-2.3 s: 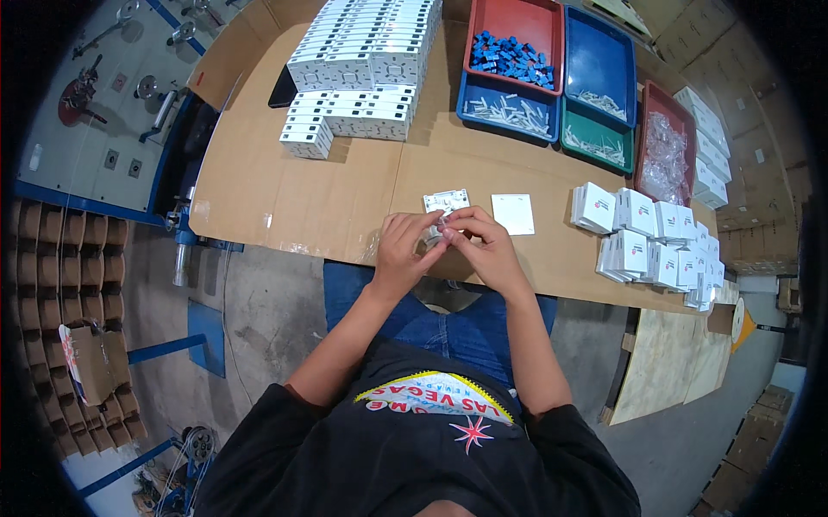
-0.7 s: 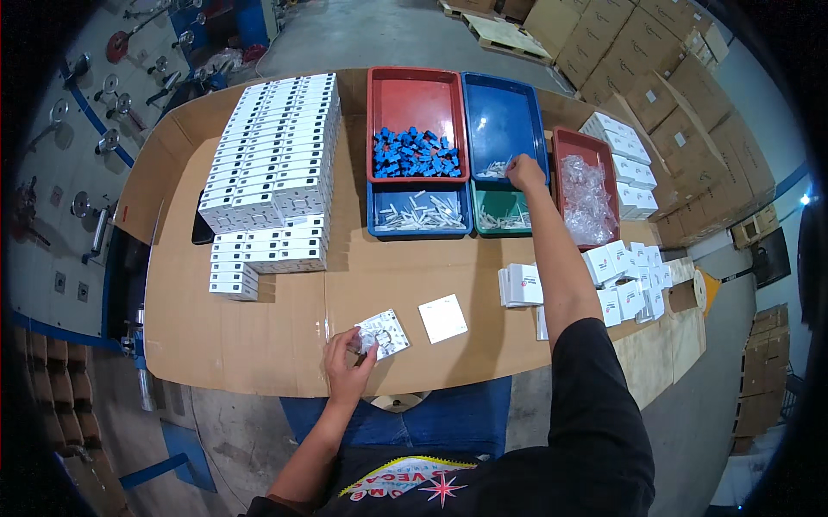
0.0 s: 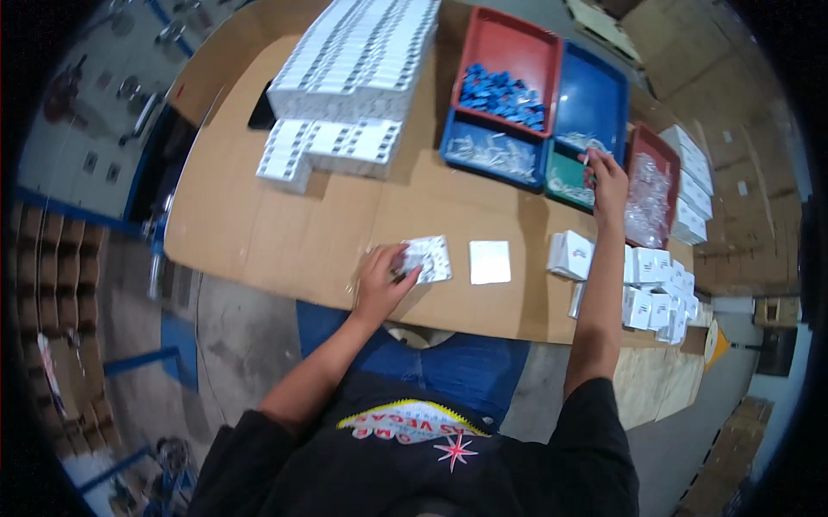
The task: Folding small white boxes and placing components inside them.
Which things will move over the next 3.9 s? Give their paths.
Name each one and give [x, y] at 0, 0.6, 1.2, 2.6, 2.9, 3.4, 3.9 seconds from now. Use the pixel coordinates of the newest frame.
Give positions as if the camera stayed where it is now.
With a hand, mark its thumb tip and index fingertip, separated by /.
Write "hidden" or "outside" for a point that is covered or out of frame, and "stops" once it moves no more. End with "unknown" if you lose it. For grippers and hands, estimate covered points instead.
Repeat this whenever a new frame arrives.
thin white pin: [585, 155] [430, 257] [427, 258] hidden hidden hidden hidden
thin white pin: hidden hidden hidden hidden hidden [592, 187] [444, 256]
right hand: [589, 153]/[583, 152] [434, 256]/[434, 255] [428, 258]/[431, 254] [585, 187]/[582, 184] [579, 188]/[577, 185] [589, 189]/[593, 183] [445, 260]/[447, 254]

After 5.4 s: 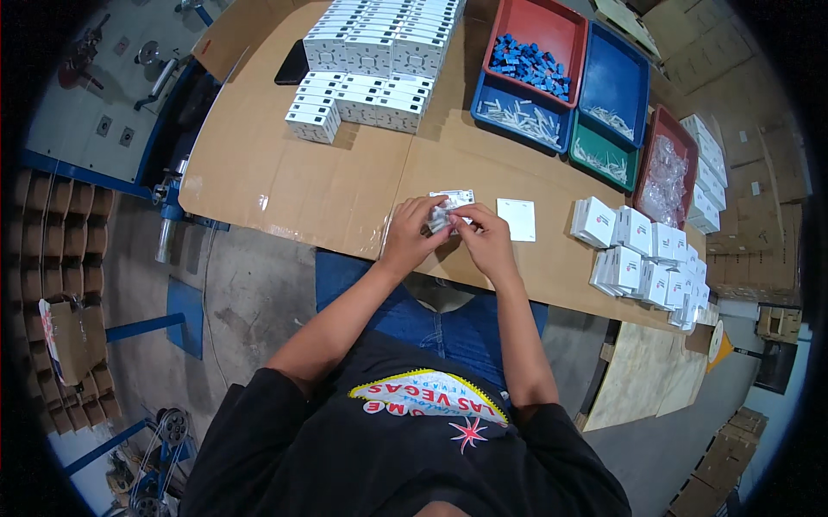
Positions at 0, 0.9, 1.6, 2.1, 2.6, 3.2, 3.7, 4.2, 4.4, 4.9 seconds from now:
thin white pin: hidden hidden hidden hidden [621, 140] [490, 212] [465, 219] hidden hidden hidden
left hand: [449, 230]/[443, 201] [444, 230]/[440, 205] [435, 224]/[427, 202] [434, 225]/[426, 204] [435, 228]/[427, 206] [449, 225]/[441, 201] [451, 233]/[449, 207] [451, 234]/[449, 204] [455, 234]/[453, 211] [451, 214]/[452, 210]
right hand: [453, 221]/[452, 217] [459, 216]/[458, 213] [594, 139]/[594, 136] [597, 120]/[604, 126] [620, 139]/[624, 142] [504, 219]/[504, 213] [470, 224]/[472, 219] [458, 228]/[459, 223] [467, 228]/[465, 224] [475, 232]/[474, 223]

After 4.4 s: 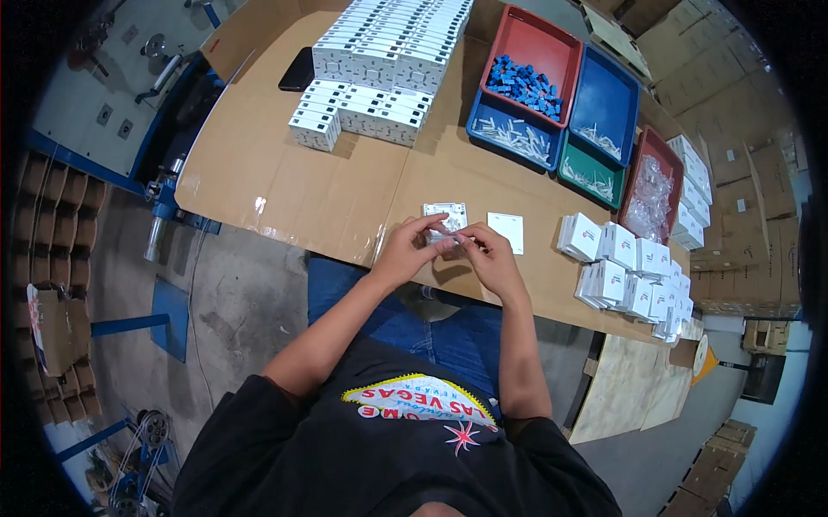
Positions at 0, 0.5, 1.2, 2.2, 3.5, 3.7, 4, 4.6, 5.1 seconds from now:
small clear plastic bag of parts: [444, 238] [450, 231] [462, 234] [464, 229] [463, 235] stops
left hand: [449, 243]/[447, 222] [448, 222]/[449, 219] [453, 218]/[455, 207] [455, 220]/[458, 208] stops
right hand: [461, 238]/[459, 234] [470, 240]/[470, 232] [481, 233]/[482, 219] [474, 229]/[473, 222] stops

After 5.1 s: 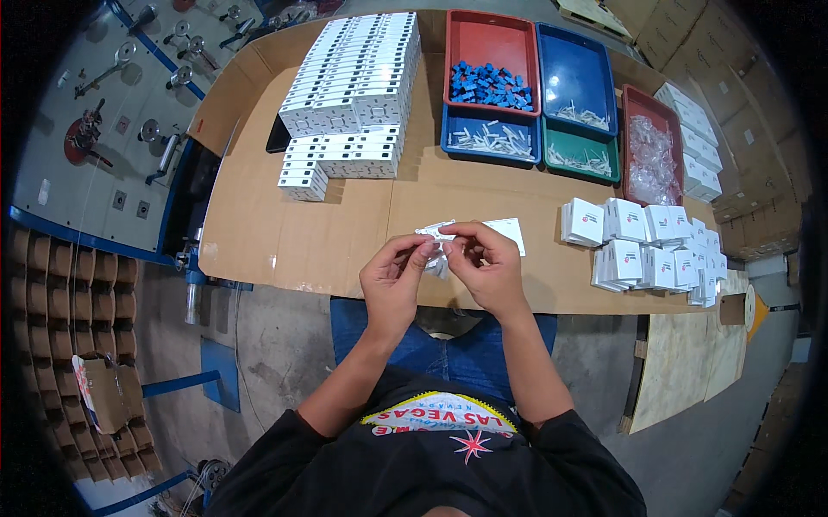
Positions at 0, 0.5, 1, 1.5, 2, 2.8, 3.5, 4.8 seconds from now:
small clear plastic bag of parts: [439, 258] [438, 261] [437, 264] [437, 267] [437, 266] [435, 262] [427, 254] [417, 249]
left hand: [427, 247]/[429, 237] [429, 249]/[430, 237] [430, 248]/[431, 238] [430, 252]/[430, 242] [430, 251]/[429, 242] [428, 247]/[426, 238] [413, 239]/[418, 237] [428, 254]/[423, 234]
right hand: [446, 248]/[447, 242] [444, 249]/[444, 240] [441, 249]/[444, 246] [441, 249]/[443, 247] [440, 249]/[443, 247] [439, 248]/[442, 244] [439, 247]/[438, 246] [483, 257]/[479, 246]

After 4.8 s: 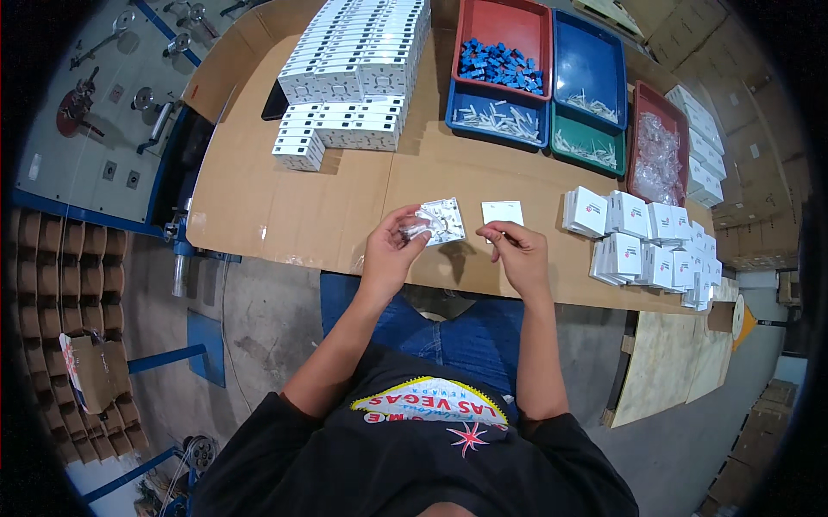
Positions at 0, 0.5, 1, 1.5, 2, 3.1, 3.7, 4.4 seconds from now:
small clear plastic bag of parts: [415, 226] [434, 256] [440, 226] [442, 229] stops
left hand: [426, 232]/[422, 211] [437, 256]/[438, 246] [431, 232]/[429, 224] [432, 233]/[432, 225] [435, 236]/[433, 229] [432, 253]/[431, 232] [435, 256]/[429, 236] [436, 254]/[427, 229]
right hand: [483, 238]/[479, 227] [451, 260]/[445, 248] [450, 225]/[450, 219] [454, 228]/[456, 224] [459, 231]/[457, 224] [457, 252]/[454, 239] stops

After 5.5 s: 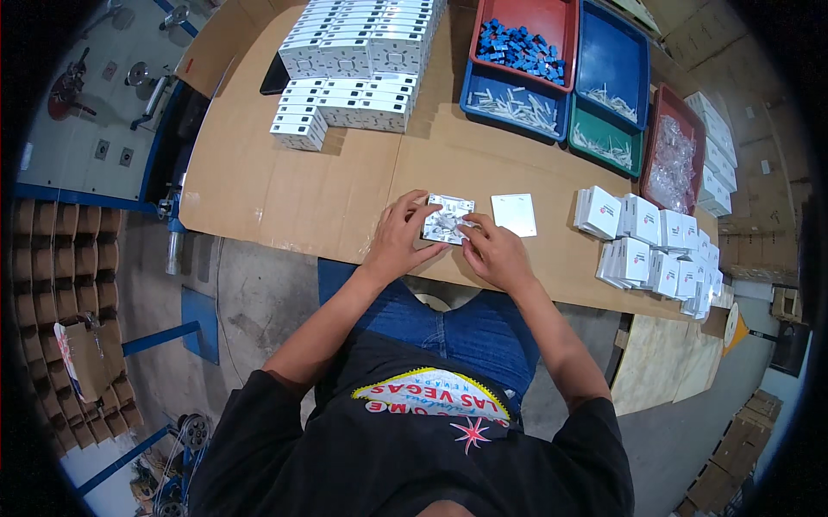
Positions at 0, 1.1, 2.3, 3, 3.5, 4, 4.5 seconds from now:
small blue plastic component: hidden hidden [545, 60] [558, 165] [548, 193] [531, 201] [482, 201]
left hand: [443, 244]/[438, 205] [453, 243]/[440, 184] [451, 244]/[442, 192] [451, 242]/[441, 189] stops
right hand: [468, 245]/[463, 230] [491, 228]/[494, 215] [542, 65]/[551, 61] [570, 179]/[565, 166] [563, 205]/[550, 169] [548, 213]/[522, 177] [479, 213]/[483, 192]

